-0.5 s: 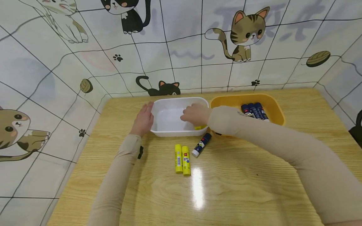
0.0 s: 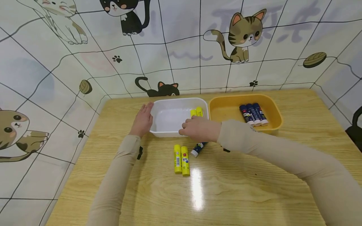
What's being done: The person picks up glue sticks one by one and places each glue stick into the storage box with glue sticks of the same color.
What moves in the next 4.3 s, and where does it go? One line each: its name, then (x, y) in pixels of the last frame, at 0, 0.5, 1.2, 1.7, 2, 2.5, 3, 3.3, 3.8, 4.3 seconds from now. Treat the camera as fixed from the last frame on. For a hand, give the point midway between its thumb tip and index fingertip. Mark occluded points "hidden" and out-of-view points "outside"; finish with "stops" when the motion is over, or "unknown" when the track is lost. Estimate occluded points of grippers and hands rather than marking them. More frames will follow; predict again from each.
dark blue glue stick: (199, 148) (199, 148) (197, 151) (198, 149) (199, 151) (199, 151) (201, 155) (203, 157) (210, 158) (220, 157)
right hand: (190, 135) (194, 146) (199, 149) (200, 147) (201, 148) (202, 148) (205, 152) (208, 154) (215, 155) (226, 155)

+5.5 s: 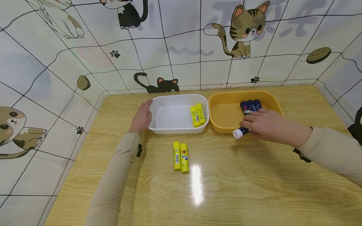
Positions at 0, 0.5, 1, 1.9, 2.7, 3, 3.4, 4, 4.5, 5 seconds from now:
dark blue glue stick: (243, 131) (235, 119) (232, 119) (233, 119) (242, 115) stops
right hand: (249, 130) (246, 119) (239, 118) (239, 118) (240, 114) (239, 114) (233, 120) (231, 130) (227, 139) (222, 148)

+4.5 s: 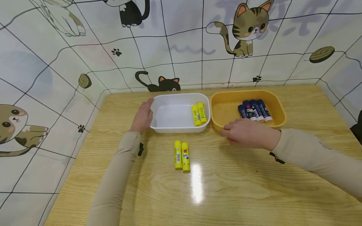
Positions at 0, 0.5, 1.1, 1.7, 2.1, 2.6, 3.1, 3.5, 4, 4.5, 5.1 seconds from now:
yellow glue stick: (186, 157) (186, 157) (186, 157) (186, 157) (186, 157) (186, 156) (193, 158) (197, 158) (197, 158) (195, 156) (192, 150)
right hand: (229, 138) (223, 147) (208, 155) (196, 157) (192, 157) (190, 159) (196, 160) (199, 160) (200, 160) (199, 158) (196, 152)

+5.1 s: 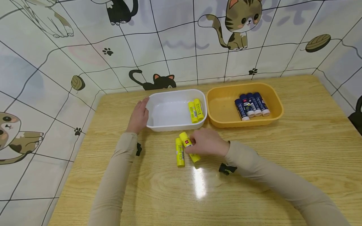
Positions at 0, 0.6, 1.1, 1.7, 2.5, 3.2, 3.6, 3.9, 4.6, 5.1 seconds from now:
yellow glue stick: (189, 148) (182, 137) (178, 128) (176, 112) (183, 109) (185, 114) (180, 114) stops
right hand: (194, 149) (188, 140) (183, 129) (180, 114) (187, 111) (187, 113) (181, 117) (179, 121) (179, 135) (180, 149)

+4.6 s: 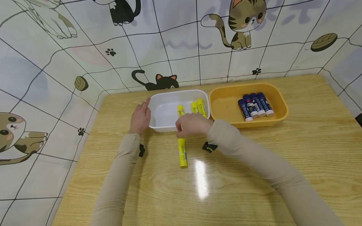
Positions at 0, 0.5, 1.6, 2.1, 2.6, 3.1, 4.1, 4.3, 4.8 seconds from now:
yellow glue stick: (183, 153) (183, 153) (173, 157) (173, 156) (171, 155) (167, 154) (177, 133) (179, 128) (185, 109)
right hand: (182, 136) (182, 149) (176, 152) (176, 153) (176, 151) (173, 150) (182, 128) (185, 123) (190, 107)

